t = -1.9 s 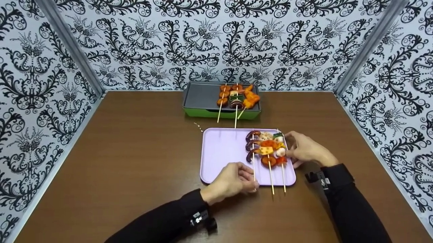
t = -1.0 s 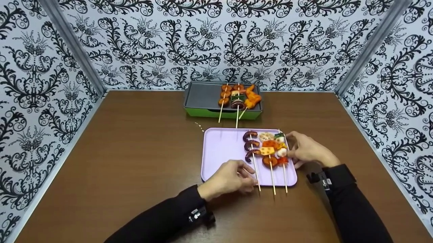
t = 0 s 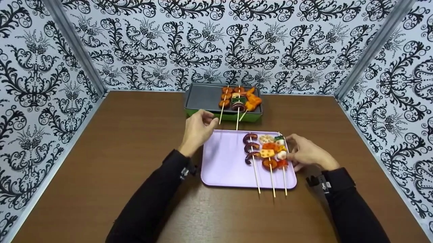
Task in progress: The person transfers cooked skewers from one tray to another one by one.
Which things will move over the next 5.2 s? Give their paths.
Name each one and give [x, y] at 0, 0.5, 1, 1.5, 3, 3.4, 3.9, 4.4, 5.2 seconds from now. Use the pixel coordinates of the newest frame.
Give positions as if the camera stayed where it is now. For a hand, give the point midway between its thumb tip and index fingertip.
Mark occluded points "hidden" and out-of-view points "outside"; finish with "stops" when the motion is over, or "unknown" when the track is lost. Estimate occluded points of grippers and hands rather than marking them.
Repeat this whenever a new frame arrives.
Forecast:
skewer of three orange rounds: [225, 102] [225, 102] [225, 102] [225, 102] [222, 103] [225, 105] [225, 112] [226, 123] [223, 137]
left hand: [217, 120] [224, 121] [224, 120] [225, 120] [222, 125] [223, 130] [223, 139] [224, 151] [223, 166]

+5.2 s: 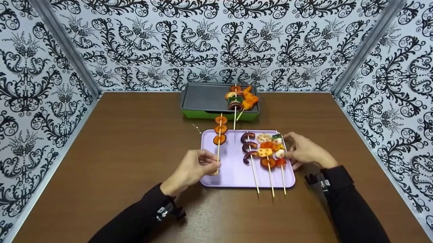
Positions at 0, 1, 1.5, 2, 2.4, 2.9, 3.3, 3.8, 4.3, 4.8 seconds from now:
skewer of three orange rounds: [220, 138] [234, 151] [236, 153] stops
left hand: [221, 166] [234, 179] [238, 182] [239, 184] [238, 184] [236, 180] [233, 160] [235, 136] [241, 125] [242, 117]

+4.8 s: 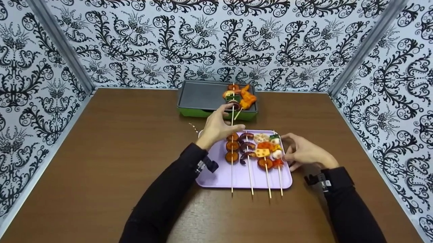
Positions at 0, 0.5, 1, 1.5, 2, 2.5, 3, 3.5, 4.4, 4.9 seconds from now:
mixed shrimp and vegetable skewer: [233, 101] [233, 101] [232, 102] [229, 104] [223, 107] [219, 109] [219, 115] [218, 123] [218, 142] [219, 149]
left hand: [240, 117] [234, 121] [234, 122] [230, 122] [224, 129] [220, 135] [219, 142] [216, 151] [216, 170] [217, 178]

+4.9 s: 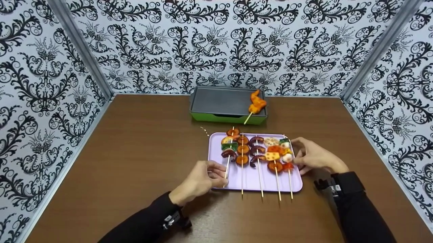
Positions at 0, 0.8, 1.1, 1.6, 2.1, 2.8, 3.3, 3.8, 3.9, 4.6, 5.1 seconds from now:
left hand: [227, 180] [232, 186] [233, 186] [233, 184] [232, 177] [233, 161] [237, 145] [242, 133] [243, 131] [248, 121] [250, 120]

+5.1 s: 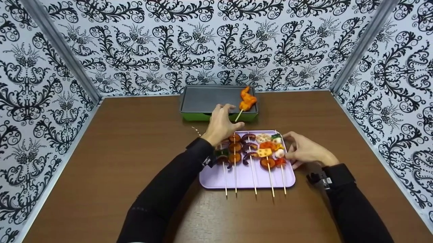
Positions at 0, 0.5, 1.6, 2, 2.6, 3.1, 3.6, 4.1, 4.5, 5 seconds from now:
chicken wing skewer: [247, 103] [247, 102] [245, 104] [242, 106] [240, 109] [236, 111] [229, 113] [222, 119] [216, 130] [213, 142]
left hand: [240, 118] [241, 118] [236, 118] [232, 120] [228, 126] [225, 129] [217, 133] [210, 143] [205, 154] [202, 167]

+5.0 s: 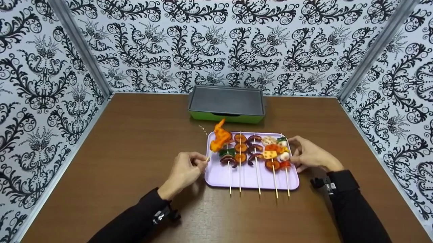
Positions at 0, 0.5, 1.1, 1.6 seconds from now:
chicken wing skewer: [220, 140] [218, 147] [218, 150] [217, 152]
left hand: [208, 165] [207, 171] [208, 175] [214, 179]

